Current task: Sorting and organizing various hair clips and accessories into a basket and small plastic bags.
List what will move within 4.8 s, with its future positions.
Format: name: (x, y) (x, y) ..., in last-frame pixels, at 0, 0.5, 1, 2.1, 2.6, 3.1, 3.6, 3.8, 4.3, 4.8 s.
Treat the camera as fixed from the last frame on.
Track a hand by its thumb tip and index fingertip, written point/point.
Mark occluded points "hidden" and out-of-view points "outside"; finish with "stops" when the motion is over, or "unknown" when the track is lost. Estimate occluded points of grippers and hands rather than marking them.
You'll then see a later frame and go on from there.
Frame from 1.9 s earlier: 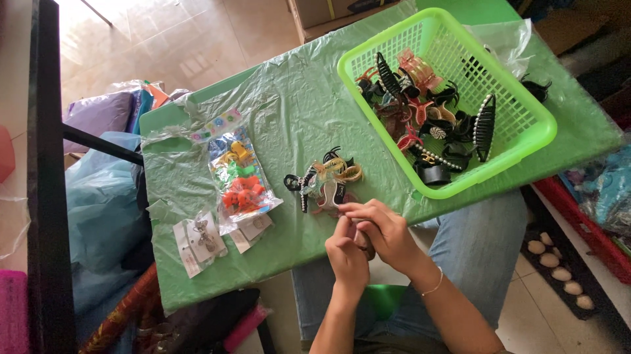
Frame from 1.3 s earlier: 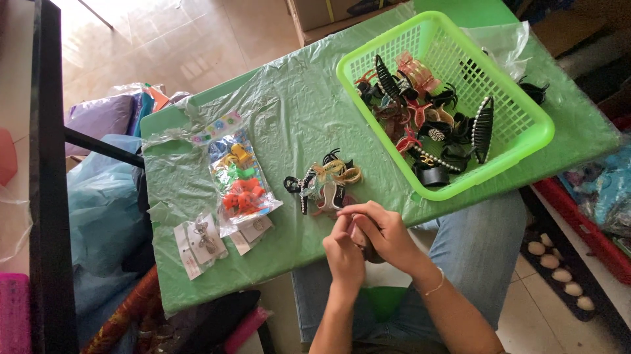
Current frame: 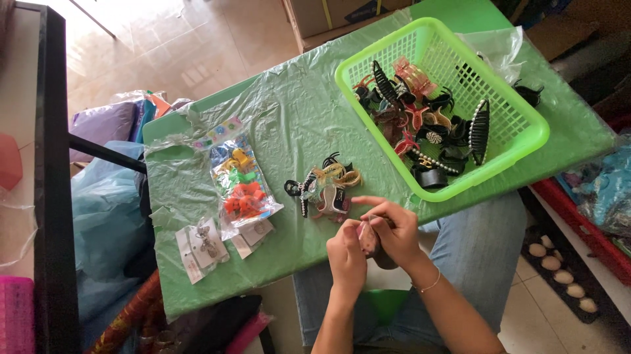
small pink hair clip: (367, 237) (352, 216) (357, 220) (364, 241) (368, 230) (362, 240) (371, 251) (378, 252) (364, 255) (379, 250)
brown cloth: (384, 258) (372, 252) (365, 249) (376, 258) (386, 250) (375, 259) (371, 264) (381, 263) (377, 261) (385, 264)
left hand: (348, 225)/(367, 229) (339, 221)/(360, 210) (345, 221)/(362, 220) (350, 225)/(367, 230) (354, 229)/(367, 230) (353, 230)/(370, 222) (352, 227)/(371, 234) (362, 229)/(371, 237) (353, 226)/(365, 247) (365, 230)/(370, 238)
right hand: (370, 217)/(366, 217) (374, 231)/(376, 220) (357, 238)/(373, 227) (363, 222)/(355, 219) (428, 216)/(412, 216) (372, 235)/(362, 234) (366, 228)/(365, 236) (368, 228)/(374, 232) (366, 233)/(369, 238) (367, 224)/(371, 229)

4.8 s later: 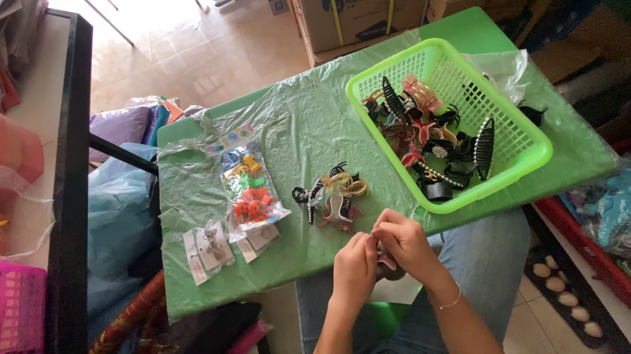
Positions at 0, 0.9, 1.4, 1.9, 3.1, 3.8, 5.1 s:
small pink hair clip: (385, 257) (353, 251) (376, 257) (323, 215) (317, 216) stops
brown cloth: (390, 271) (371, 279) (382, 281) (381, 267) (402, 267) (383, 254) (433, 249)
left hand: (372, 237)/(376, 245) (338, 250)/(345, 241) (348, 260)/(358, 244) (330, 222)/(299, 207) (391, 268)/(401, 250) (361, 245)/(361, 253) (381, 213)/(417, 203)
right hand: (373, 231)/(377, 237) (359, 250)/(354, 248) (391, 221)/(380, 241) (418, 215)/(401, 235) (443, 241)/(433, 244) (393, 247)/(392, 239) (441, 219)/(445, 198)

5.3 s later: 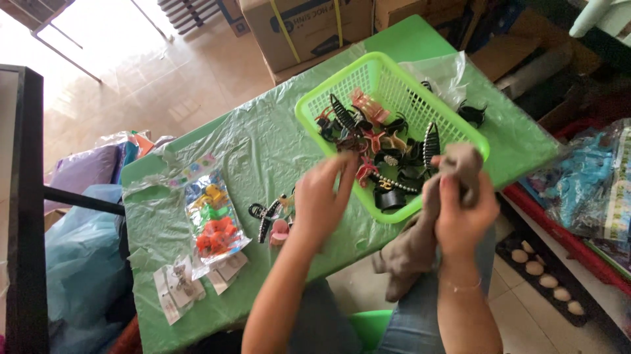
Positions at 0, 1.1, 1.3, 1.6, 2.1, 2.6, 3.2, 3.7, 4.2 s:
brown cloth: (424, 228) (391, 192) (371, 222) (338, 249) (332, 274) (338, 276) (347, 287) (347, 283) (354, 291)
long black banana clip with pearls: (343, 115) (347, 148) (337, 186) (307, 221) (293, 250) (302, 254) (310, 254) (319, 266) (331, 281)
left hand: (353, 168)/(351, 158) (338, 170)/(329, 162) (335, 221)/(315, 201) (316, 238)/(300, 211) (310, 264)/(296, 240) (318, 262)/(301, 235) (320, 262)/(306, 232) (334, 278)/(317, 250) (341, 289)/(332, 265)
right hand: (436, 176)/(442, 161) (402, 134)/(374, 132) (350, 172)/(356, 142) (331, 216)/(333, 187) (318, 267)/(309, 247) (331, 258)/(331, 245) (346, 263)/(341, 257) (338, 281)/(324, 263) (345, 262)/(348, 258)

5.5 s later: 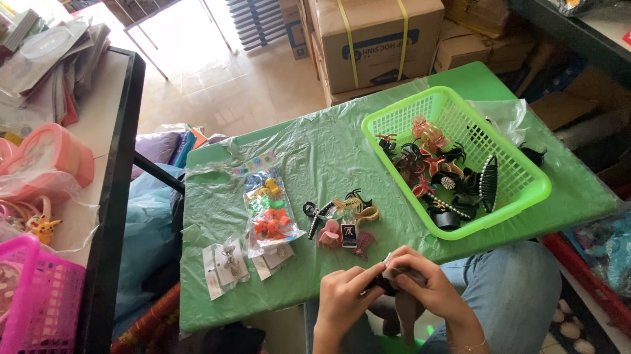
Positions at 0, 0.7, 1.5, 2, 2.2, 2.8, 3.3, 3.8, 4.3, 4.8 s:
long black banana clip with pearls: (386, 277) (377, 280) (387, 278) (393, 276) (393, 272) (397, 270) (388, 247) (408, 254) (394, 251) (386, 250)
left hand: (383, 291)/(382, 266) (384, 289)/(380, 265) (390, 291)/(389, 266) (393, 290)/(393, 265) (392, 289)/(391, 264) (396, 287)/(395, 263) (382, 262)/(380, 240) (397, 272)/(401, 249) (383, 264)/(387, 244) (384, 263)/(382, 244)
right hand: (396, 277)/(389, 270) (388, 286)/(380, 269) (400, 276)/(393, 263) (401, 265)/(401, 268) (410, 257)/(404, 254) (415, 253)/(408, 253) (406, 261)/(404, 247) (434, 255)/(420, 254) (411, 256)/(406, 253) (408, 256)/(404, 247)

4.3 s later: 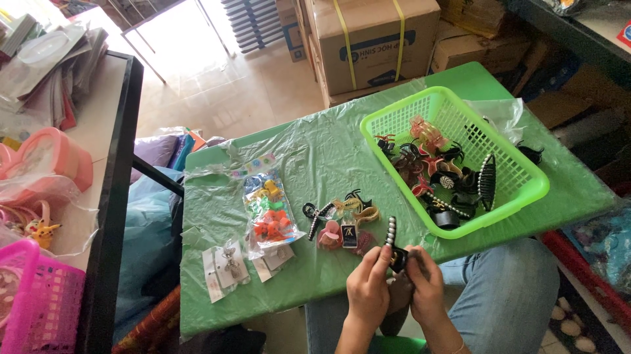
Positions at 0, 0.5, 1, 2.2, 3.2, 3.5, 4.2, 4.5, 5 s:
brown cloth: (399, 295) (402, 292) (396, 291) (395, 302) (391, 300) (407, 297) (403, 295) (408, 285) (422, 284)
long black banana clip with pearls: (393, 252) (386, 251) (368, 245) (379, 295) (374, 279) (397, 297) (391, 284) (396, 288) (412, 276)
left hand: (383, 265)/(386, 245) (383, 264)/(381, 245) (376, 258)/(365, 248) (367, 262)/(386, 268) (352, 257)/(371, 263) (379, 268)/(394, 282) (371, 263)/(386, 270) (385, 267)/(388, 267) (423, 288)/(409, 261)
right hand: (410, 257)/(405, 254) (407, 257)/(403, 248) (398, 268)/(394, 247) (392, 288)/(395, 251) (376, 300)/(378, 249) (408, 272)/(399, 269) (388, 277)/(390, 254) (407, 255)/(402, 243) (429, 252)/(419, 254)

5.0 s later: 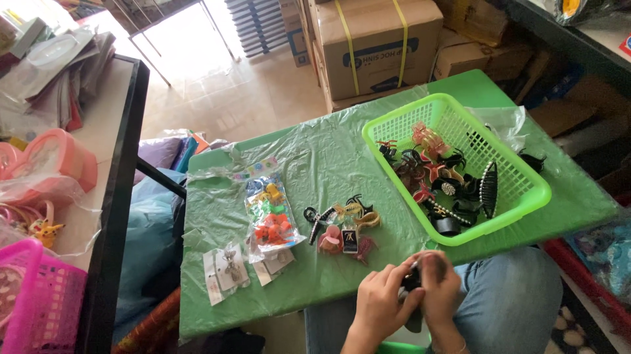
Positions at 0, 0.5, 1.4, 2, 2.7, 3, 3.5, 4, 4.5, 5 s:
brown cloth: (422, 287) (393, 295) (404, 287) (451, 277) (448, 271) (422, 272) (403, 278) (402, 261) (414, 264) (406, 275)
long black banana clip with pearls: (411, 278) (368, 249) (338, 224) (332, 215) stops
black claw clip with rhinestone ornament: (448, 189) (448, 189) (448, 189) (433, 212) (414, 240) (411, 258) (392, 264) (363, 232) (404, 246) (405, 250)
left hand: (422, 290)/(408, 263) (371, 266)/(365, 252) (373, 260)/(350, 231) (436, 199)/(446, 182) (415, 254)/(404, 244) (399, 279)/(398, 267) (382, 268)/(384, 265) (369, 252)/(351, 231) (395, 278)/(400, 246) (397, 281)/(393, 250)
right hand: (428, 255)/(419, 257) (401, 267)/(394, 247) (413, 261)/(401, 253) (487, 256)/(471, 246) (464, 266)/(467, 248) (401, 274)/(420, 237) (402, 262)/(391, 239) (409, 250)/(410, 241) (394, 261)/(406, 237) (395, 265)/(390, 226)

